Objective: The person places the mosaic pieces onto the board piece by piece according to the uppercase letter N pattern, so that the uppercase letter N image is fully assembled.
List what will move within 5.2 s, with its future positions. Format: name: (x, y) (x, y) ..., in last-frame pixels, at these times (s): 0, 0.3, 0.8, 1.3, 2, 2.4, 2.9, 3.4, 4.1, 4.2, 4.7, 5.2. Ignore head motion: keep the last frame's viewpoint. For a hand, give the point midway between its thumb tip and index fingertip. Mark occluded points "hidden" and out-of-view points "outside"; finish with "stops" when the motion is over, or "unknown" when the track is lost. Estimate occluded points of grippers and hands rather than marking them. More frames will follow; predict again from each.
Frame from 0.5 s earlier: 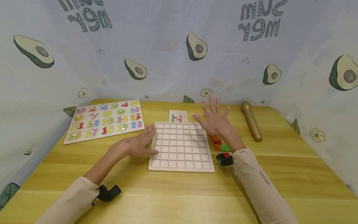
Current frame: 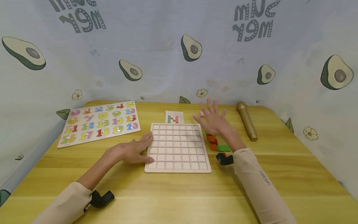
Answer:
orange square tile: hidden hidden (218, 131) (218, 131) (217, 132) (216, 130) (200, 128) (187, 135) (184, 138) stops
right hand: (204, 108) (208, 108) (217, 125) (225, 132) (224, 133) (221, 132) (206, 128) (194, 134) (191, 137) stops

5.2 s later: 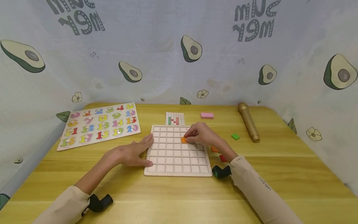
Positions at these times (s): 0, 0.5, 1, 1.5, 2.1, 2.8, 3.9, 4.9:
orange square tile: (212, 140) (212, 140) (212, 140) (212, 140) (212, 140) (211, 139) (211, 138) (197, 139)
right hand: (192, 139) (192, 140) (204, 134) (217, 137) (217, 140) (217, 140) (217, 139) (203, 137)

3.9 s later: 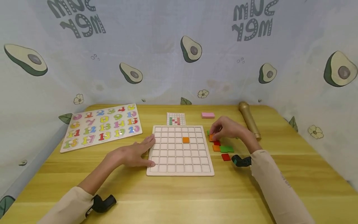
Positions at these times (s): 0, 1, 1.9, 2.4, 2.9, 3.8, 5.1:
orange square tile: (212, 137) (199, 139) (186, 143) (185, 145) stops
right hand: (218, 138) (204, 136) (192, 141) (191, 143) (192, 145) (191, 145) (209, 149)

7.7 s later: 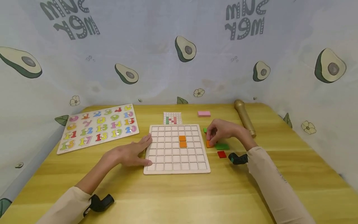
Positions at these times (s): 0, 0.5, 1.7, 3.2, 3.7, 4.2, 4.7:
orange square tile: (209, 144) (206, 140) (200, 140) (186, 147) (185, 149) stops
right hand: (216, 143) (213, 139) (207, 138) (193, 145) (191, 148) (190, 149) (190, 150)

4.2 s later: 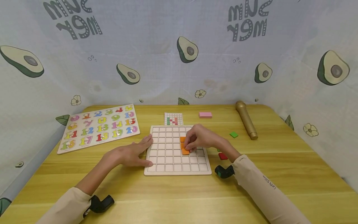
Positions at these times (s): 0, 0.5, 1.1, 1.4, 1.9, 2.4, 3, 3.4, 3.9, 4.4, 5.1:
right hand: (192, 150) (191, 152) (191, 153) (191, 153) (191, 152) (197, 145) (210, 141) (215, 136) (217, 135) (214, 135) (213, 135)

